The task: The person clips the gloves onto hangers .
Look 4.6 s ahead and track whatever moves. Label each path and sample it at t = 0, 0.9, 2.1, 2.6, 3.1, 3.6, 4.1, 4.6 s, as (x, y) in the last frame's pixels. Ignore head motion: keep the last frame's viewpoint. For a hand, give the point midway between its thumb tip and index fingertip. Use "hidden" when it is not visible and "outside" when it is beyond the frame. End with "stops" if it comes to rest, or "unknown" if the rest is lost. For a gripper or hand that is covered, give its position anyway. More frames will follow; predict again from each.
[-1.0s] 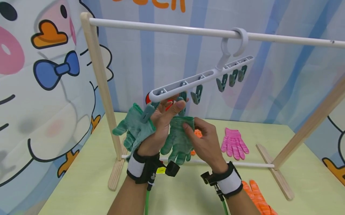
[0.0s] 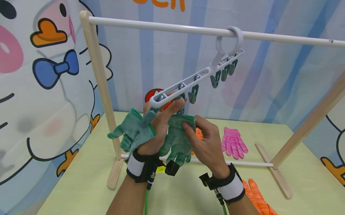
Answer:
white clip hanger with teal pegs: (209, 72) (208, 71) (217, 73) (220, 76) (218, 75) (221, 76) stops
green knit glove: (179, 138) (178, 135) (176, 133) (174, 132) (165, 124) stops
green knit glove: (133, 131) (132, 133) (131, 130) (124, 135) (127, 135) (149, 137) stops
left hand: (179, 97) (178, 97) (179, 96) (173, 94) (171, 93) (176, 105) (193, 119) (215, 116)
right hand: (181, 123) (183, 119) (183, 117) (185, 119) (198, 117) (206, 121) (220, 133) (233, 144)

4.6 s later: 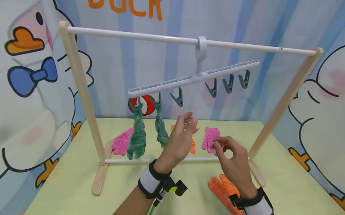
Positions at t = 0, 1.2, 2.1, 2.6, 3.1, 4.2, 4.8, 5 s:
orange knit glove: (225, 193) (225, 193) (233, 195) (233, 194) (232, 192) (229, 191) (227, 185) (227, 183)
left hand: (192, 115) (172, 90) (172, 92) (175, 93) stops
right hand: (210, 140) (228, 173) (239, 202) unknown

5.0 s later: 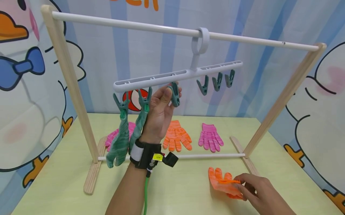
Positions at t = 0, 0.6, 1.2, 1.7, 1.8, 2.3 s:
orange knit glove: (225, 183) (222, 175) (205, 163) (195, 152) (193, 150) hidden
right hand: (227, 180) (223, 163) (211, 149) (202, 139) (199, 137) unknown

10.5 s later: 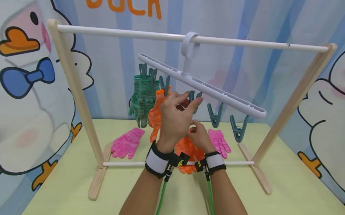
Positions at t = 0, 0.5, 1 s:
orange knit glove: (188, 153) (189, 150) (192, 146)

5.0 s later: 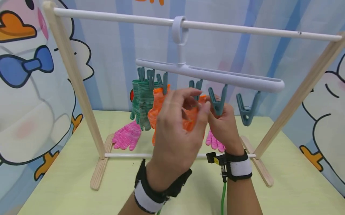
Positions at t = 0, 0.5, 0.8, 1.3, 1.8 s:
white clip hanger with teal pegs: (186, 70) (183, 70) (183, 71) (180, 71) (179, 70)
orange knit glove: (190, 119) (158, 140) stops
left hand: (199, 99) (206, 97) (201, 97) (197, 101) (196, 107)

